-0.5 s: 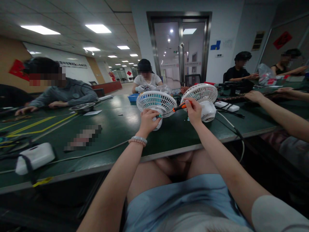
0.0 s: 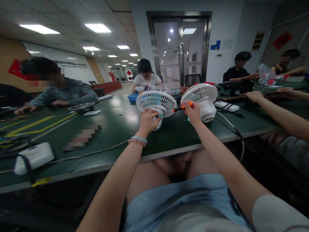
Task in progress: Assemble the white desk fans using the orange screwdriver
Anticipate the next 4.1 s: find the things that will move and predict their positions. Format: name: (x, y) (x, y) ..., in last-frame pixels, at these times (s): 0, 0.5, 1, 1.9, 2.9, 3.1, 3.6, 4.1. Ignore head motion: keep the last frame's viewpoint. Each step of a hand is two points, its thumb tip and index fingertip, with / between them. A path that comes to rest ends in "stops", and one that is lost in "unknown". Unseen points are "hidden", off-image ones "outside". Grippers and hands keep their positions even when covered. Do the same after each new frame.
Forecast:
orange and black screwdriver: (181, 108) (174, 131) (171, 141) (177, 114) (182, 107) stops
right hand: (184, 102)/(181, 105) (163, 131)/(159, 125) (161, 136)/(159, 132) (168, 114)/(168, 117) (177, 106)/(172, 110) (176, 107)/(172, 110) (176, 108)/(172, 111) (172, 107)/(173, 110)

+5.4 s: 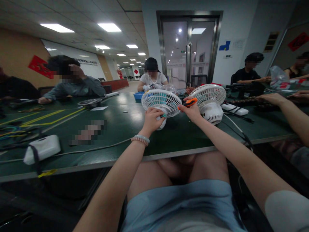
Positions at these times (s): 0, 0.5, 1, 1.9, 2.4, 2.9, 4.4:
right hand: (179, 107)/(185, 101) (181, 104)/(185, 94) (191, 99)/(189, 95) (191, 99)/(190, 98) (193, 98)/(189, 97) (193, 98)/(189, 97) (194, 98)/(189, 100)

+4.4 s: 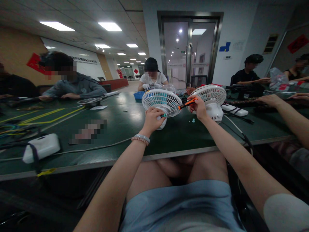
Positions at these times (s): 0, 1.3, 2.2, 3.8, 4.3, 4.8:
orange and black screwdriver: (186, 104) (181, 127) (161, 146) (184, 131) stops
right hand: (195, 98)/(189, 100) (166, 122)/(162, 119) (156, 137)/(155, 119) (191, 133)/(183, 128) unknown

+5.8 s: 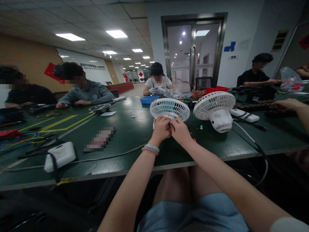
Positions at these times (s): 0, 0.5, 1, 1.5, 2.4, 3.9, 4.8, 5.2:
left hand: (170, 126)/(172, 124) (170, 126)/(173, 124) (171, 126)/(173, 123) (171, 126)/(174, 123) (172, 126)/(173, 123) (173, 126)/(174, 123) (171, 126)/(172, 120) (153, 117)/(155, 120)
right hand: (173, 125)/(169, 125) (173, 125)/(170, 124) (173, 125)/(171, 123) (174, 125)/(172, 124) (174, 125)/(172, 123) (174, 125)/(173, 123) (173, 124)/(174, 123) (177, 120)/(176, 125)

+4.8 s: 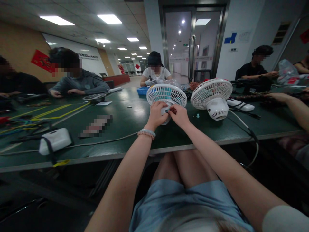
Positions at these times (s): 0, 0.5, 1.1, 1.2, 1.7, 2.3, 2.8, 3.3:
white desk fan with teal blades: (166, 100) (165, 102) (164, 103) (164, 102) (165, 104) (165, 104) (164, 104) (155, 104)
left hand: (166, 113)/(168, 107) (149, 105)/(151, 109) (153, 106)/(147, 109) (153, 106)/(144, 108) (161, 104)/(147, 98) (160, 104)/(146, 97) (157, 104)/(143, 99) (139, 109)/(140, 114)
right hand: (169, 111)/(169, 110) (172, 108)/(172, 112) (166, 116)/(169, 113) (167, 117)/(169, 113) (170, 122)/(168, 114) (170, 120)/(168, 117) (170, 119)/(168, 117) (165, 119)/(165, 116)

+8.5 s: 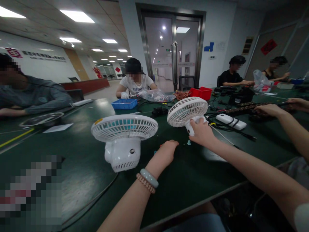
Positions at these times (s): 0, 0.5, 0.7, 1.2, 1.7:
white desk fan: (190, 117) (190, 115) (190, 115) (186, 118) (184, 119)
orange and black screwdriver: (176, 159) (164, 154) stops
small teal knob: (189, 142) (188, 142) (188, 141) (181, 144) hidden
left hand: (170, 149)/(180, 145) (195, 152)/(196, 142) (196, 150)/(193, 143) (186, 153)/(185, 148) (181, 147)/(182, 145)

